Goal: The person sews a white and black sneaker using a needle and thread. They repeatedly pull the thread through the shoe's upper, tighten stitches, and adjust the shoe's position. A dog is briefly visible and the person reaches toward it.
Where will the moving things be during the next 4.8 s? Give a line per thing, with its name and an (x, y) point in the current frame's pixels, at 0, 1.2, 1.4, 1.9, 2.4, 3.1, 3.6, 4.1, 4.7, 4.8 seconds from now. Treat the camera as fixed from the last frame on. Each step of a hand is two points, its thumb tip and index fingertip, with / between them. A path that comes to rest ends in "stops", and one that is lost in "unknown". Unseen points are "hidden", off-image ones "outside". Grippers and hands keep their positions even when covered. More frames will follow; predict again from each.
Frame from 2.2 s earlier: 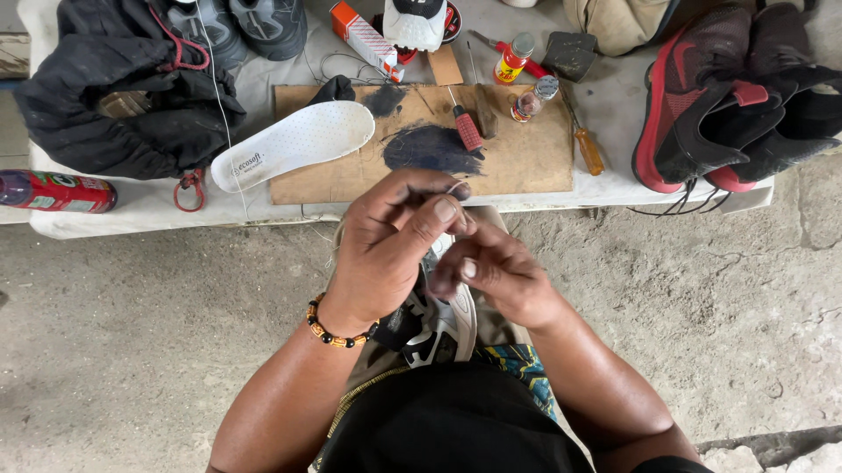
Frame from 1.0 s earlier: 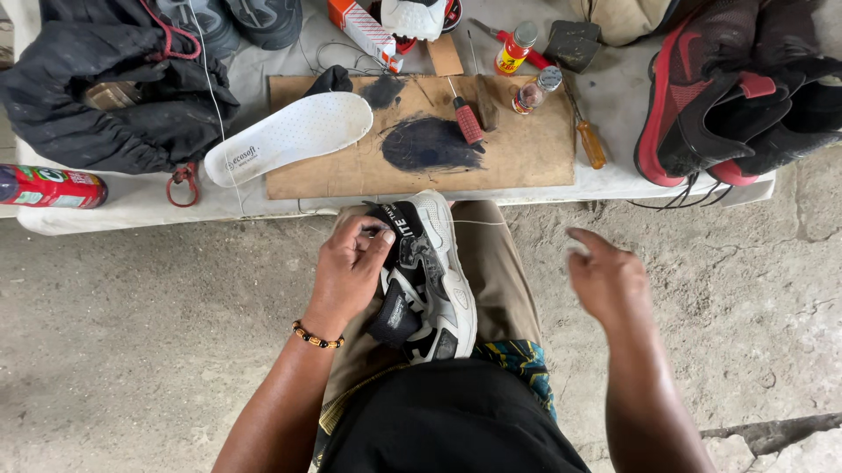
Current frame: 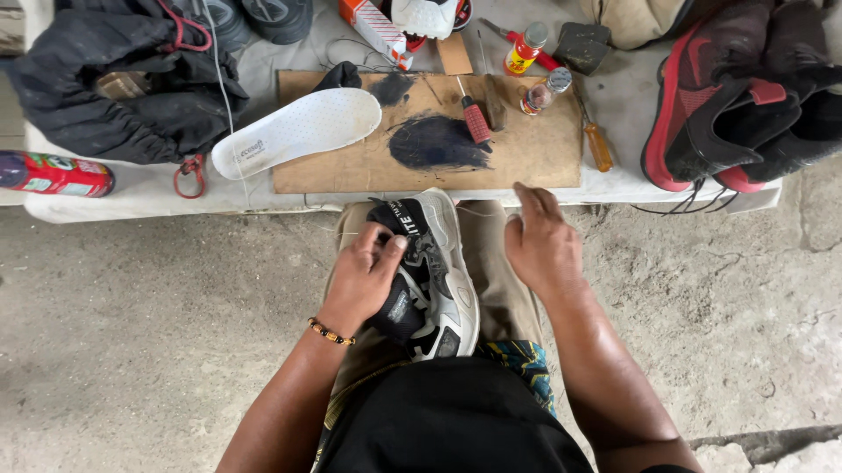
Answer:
white and black sneaker: (430, 276) (431, 280) (430, 286) (404, 301) (406, 298) (395, 261) (374, 277) (339, 256) (390, 328) (388, 323)
length of white sewing thread: (480, 210) (458, 208) (467, 226) (506, 186) (489, 244) (464, 331) (473, 261) (455, 223) (468, 211) (466, 203)
left hand: (399, 238)/(395, 240) (425, 234)/(419, 235) (426, 237)/(416, 242) (395, 254)/(390, 238) (392, 255)/(390, 223) (381, 193)/(366, 180) (364, 231)/(363, 202) (329, 227)/(332, 212) (388, 300)/(391, 300) (389, 295)/(395, 298)
right hand: (520, 217)/(517, 186) (460, 214)/(454, 195) (468, 233)/(466, 216) (570, 152)/(557, 167) (486, 149)/(483, 158) (481, 311)/(473, 319) (504, 241)/(503, 243) (525, 222)/(516, 201) (470, 187)/(468, 212) (487, 198)/(486, 203)

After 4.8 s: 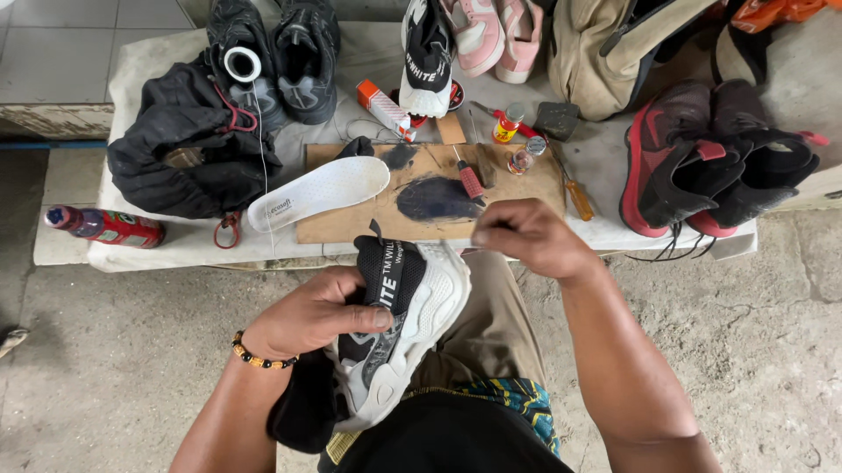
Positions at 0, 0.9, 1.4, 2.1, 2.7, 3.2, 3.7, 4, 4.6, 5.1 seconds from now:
white and black sneaker: (388, 328) (403, 312) (401, 315) (424, 315) (427, 328) (424, 321) (429, 318) (429, 316) (428, 316) (429, 308)
length of white sewing thread: (457, 240) (455, 250) (495, 255) (494, 255) (494, 255) (490, 252) (495, 261) (500, 255) stops
red-handled awl: (468, 180) (468, 180) (468, 180) (468, 180) (468, 180) (468, 180) (468, 180) (468, 180) (459, 176) (454, 256)
left hand: (391, 316)/(397, 319) (405, 274)/(401, 264) (386, 265)/(382, 264) (422, 287)/(416, 272) (420, 291)/(417, 279) (416, 296)/(413, 283) (421, 296)/(417, 284) (420, 293)/(416, 286) (427, 289)/(418, 285) (421, 277)/(409, 279)
right hand: (474, 236)/(473, 240) (455, 260)/(458, 235) (516, 225)/(519, 219) (463, 259)/(455, 227) (443, 276)/(446, 246) (442, 272)/(439, 245) (512, 216)/(505, 214) (514, 220)/(515, 196) (450, 184)/(470, 181) (453, 261)/(442, 252)

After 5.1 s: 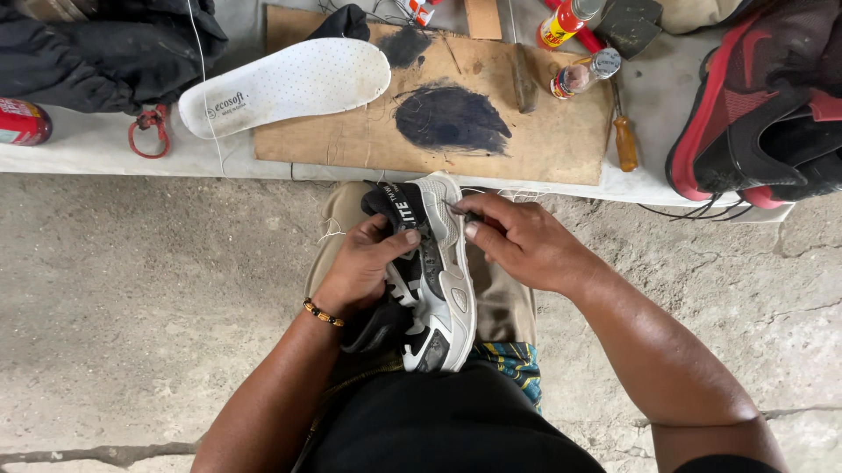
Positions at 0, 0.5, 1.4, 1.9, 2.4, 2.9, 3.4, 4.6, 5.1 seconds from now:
white and black sneaker: (432, 273) (432, 275) (431, 274) (430, 276) (438, 266) (425, 271) (452, 270) (458, 287) (458, 287)
red-handled awl: (476, 218) (476, 231) (473, 228) (478, 231) (603, 184) (670, 77) (768, 73) (575, 173) (570, 194)
dark square sharpening stone: (628, 25) (628, 25) (628, 25) (628, 25) (628, 25) (630, 40) (688, 39) (541, 139) (534, 141)
left hand: (425, 233)/(408, 232) (420, 232)/(405, 231) (419, 234)/(404, 230) (418, 234)/(408, 228) (426, 221)/(403, 214) (400, 221)/(389, 203) (479, 195)/(481, 170) (529, 173)/(559, 154) (532, 168)/(545, 148)
right hand: (473, 223)/(458, 206) (460, 236)/(447, 213) (459, 236)/(446, 211) (462, 238)/(450, 210) (590, 181)/(590, 160) (658, 66)/(668, 59) (733, 56)/(754, 88) (561, 167)/(566, 166) (562, 200)/(575, 176)

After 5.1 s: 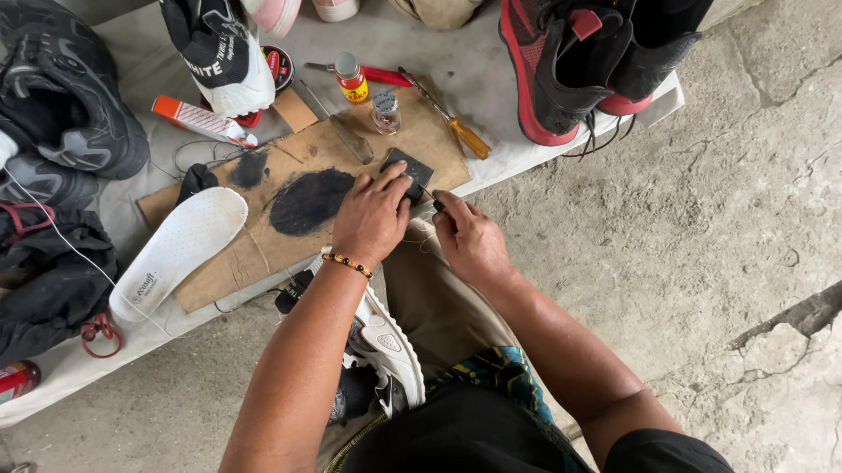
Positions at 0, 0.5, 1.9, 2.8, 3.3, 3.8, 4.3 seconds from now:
red-handled awl: (441, 209) (437, 208) (423, 206) (425, 203) (426, 202) (422, 203) (420, 207)
right hand: (437, 217)/(437, 192) (435, 218)/(429, 194) (428, 224)/(423, 203) (435, 218)/(432, 195) (427, 222)/(424, 200) stops

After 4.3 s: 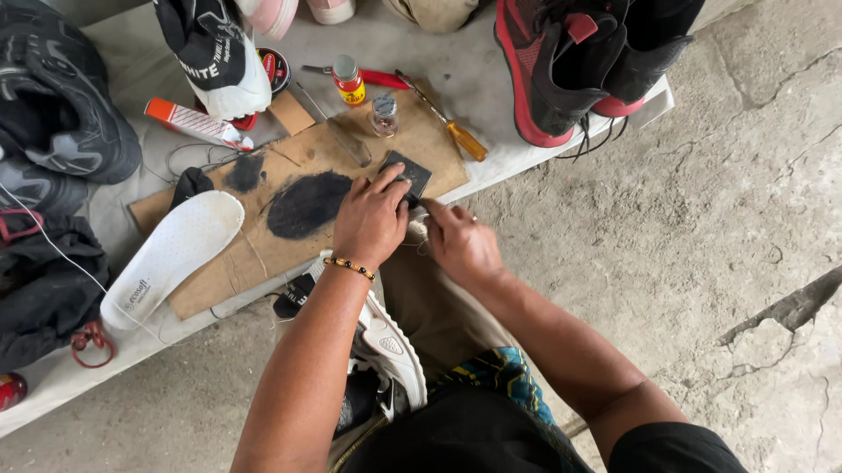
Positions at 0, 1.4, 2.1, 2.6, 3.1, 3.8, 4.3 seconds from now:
red-handled awl: (420, 206) hidden (442, 203) (441, 202) (439, 203) (433, 208) (432, 207)
right hand: (425, 224)/(422, 203) (427, 220)/(425, 201) (437, 210)/(436, 186) (441, 207)/(436, 184) (437, 210)/(435, 187) (433, 214)/(428, 197) (429, 219)/(427, 198)

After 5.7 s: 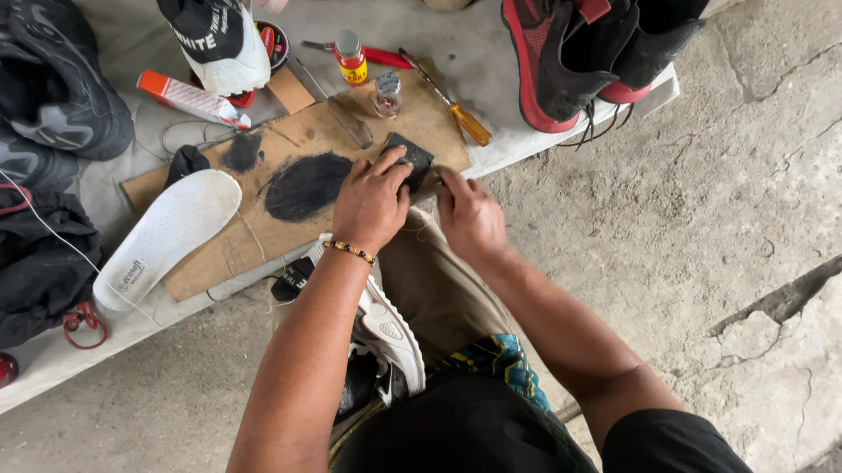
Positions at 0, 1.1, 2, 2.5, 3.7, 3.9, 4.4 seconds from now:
red-handled awl: (443, 187) (467, 250) (457, 209) (446, 201) (437, 198) (440, 206) (440, 196)
right hand: (443, 189)/(438, 168) (474, 236)/(454, 226) (446, 214)/(448, 196) (439, 210)/(444, 188) (432, 209)/(434, 190) (433, 211)/(434, 195) (435, 203)/(436, 185)

